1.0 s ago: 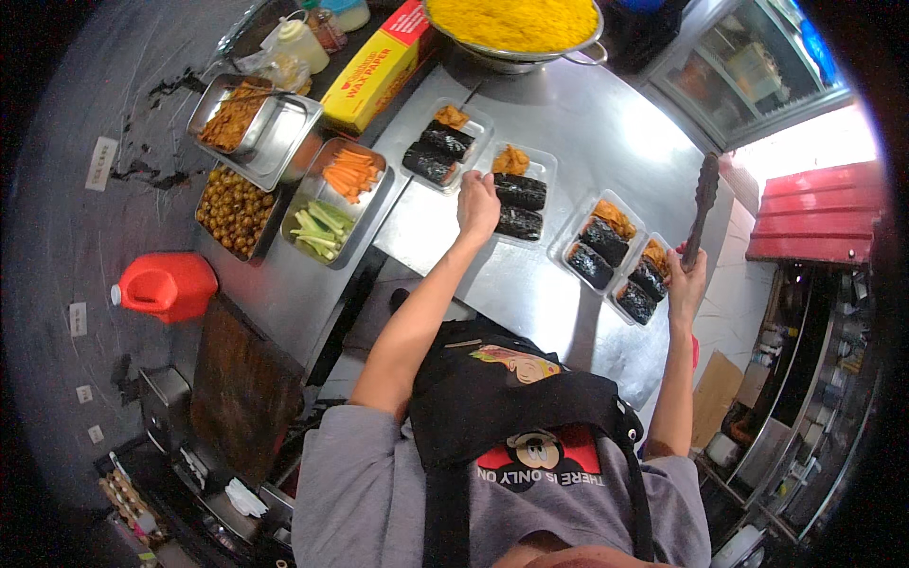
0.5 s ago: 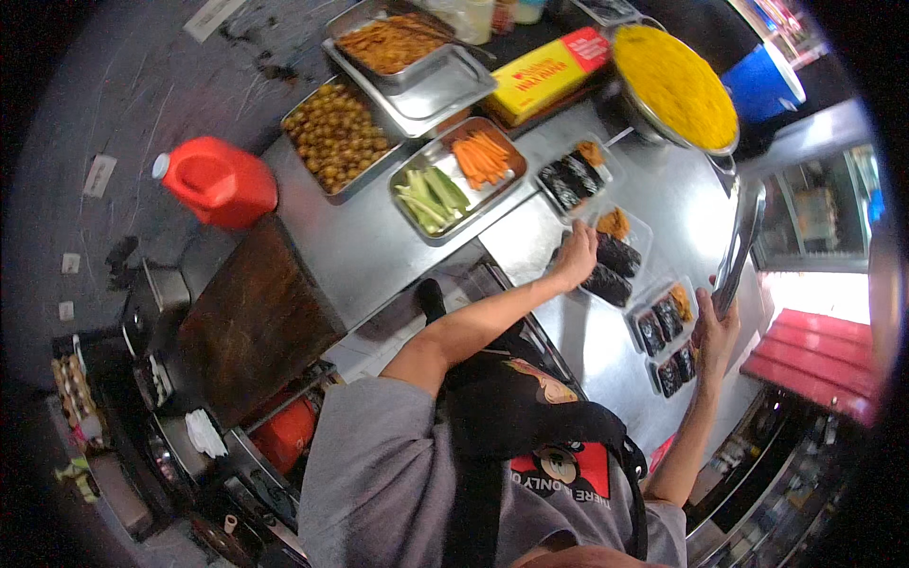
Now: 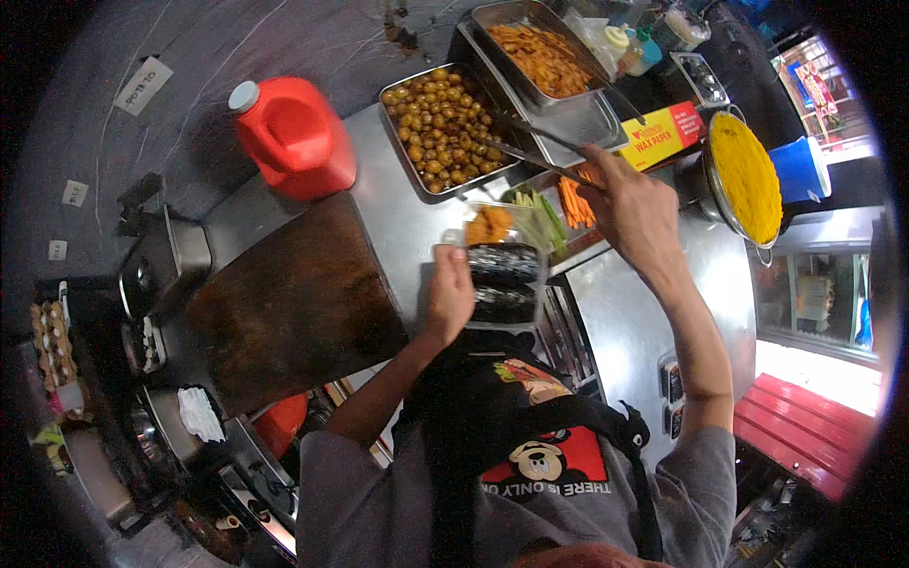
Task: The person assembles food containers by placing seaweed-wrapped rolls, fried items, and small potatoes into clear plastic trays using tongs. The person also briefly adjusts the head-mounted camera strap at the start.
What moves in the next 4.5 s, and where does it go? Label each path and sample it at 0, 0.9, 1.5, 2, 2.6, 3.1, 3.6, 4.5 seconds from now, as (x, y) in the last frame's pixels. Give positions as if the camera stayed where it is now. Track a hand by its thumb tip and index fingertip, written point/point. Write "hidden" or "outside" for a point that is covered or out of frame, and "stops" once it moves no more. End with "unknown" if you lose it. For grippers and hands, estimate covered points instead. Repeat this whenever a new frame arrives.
metal tongs: (547, 151) (505, 171) (490, 150) (480, 185) (491, 152) (480, 168) (460, 193) (506, 105)
clear plastic tray with seaweed rolls: (500, 266) (435, 248) (441, 247) (432, 249) (428, 252) (427, 252) (435, 253) (416, 254)
small round potato: hidden (425, 169) (396, 204) (396, 204) (396, 204) (396, 204) hidden hidden
small round potato: hidden hidden hidden hidden hidden (435, 182) (425, 205) (411, 207)
left hand: (458, 252)/(455, 253) (392, 246)/(395, 251) (393, 250)/(398, 252) (387, 249)/(393, 254) (384, 253)/(388, 257) (382, 253)/(387, 256) (387, 253)/(393, 256) (369, 261)/(375, 263)
right hand: (596, 193)/(594, 157) (545, 186)/(534, 155) (537, 161)/(519, 137) (529, 187)/(512, 161) (533, 162)/(522, 139) (516, 175)/(507, 151) (518, 196)/(505, 172) (540, 109)/(541, 101)

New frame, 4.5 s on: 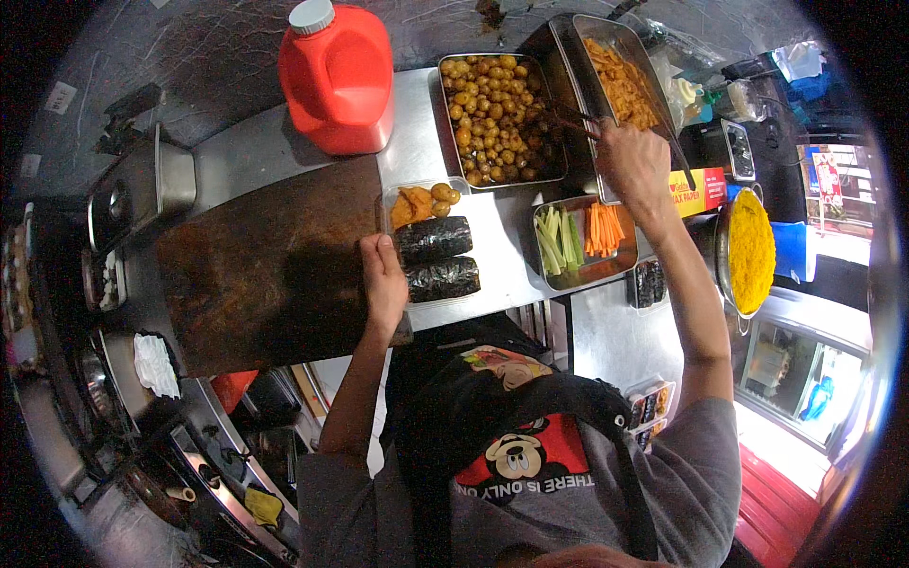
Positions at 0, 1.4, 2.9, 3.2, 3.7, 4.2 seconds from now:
metal tongs: (575, 122) (541, 182) (609, 236) (682, 301) (713, 451) (707, 452)
clear plastic tray with seaweed rolls: (433, 243) (443, 230) (487, 236) (550, 274) (612, 359) (643, 364)
left hand: (382, 239)/(386, 241) (389, 224)/(394, 227) (436, 209)/(442, 219) (521, 239)/(515, 246) (616, 328)/(607, 328) (655, 340)/(649, 333)
right hand: (609, 140)/(610, 132) (600, 207)/(594, 181) (644, 288)/(648, 260) (694, 359)/(709, 337) (698, 471)/(701, 465) (690, 474)/(694, 469)

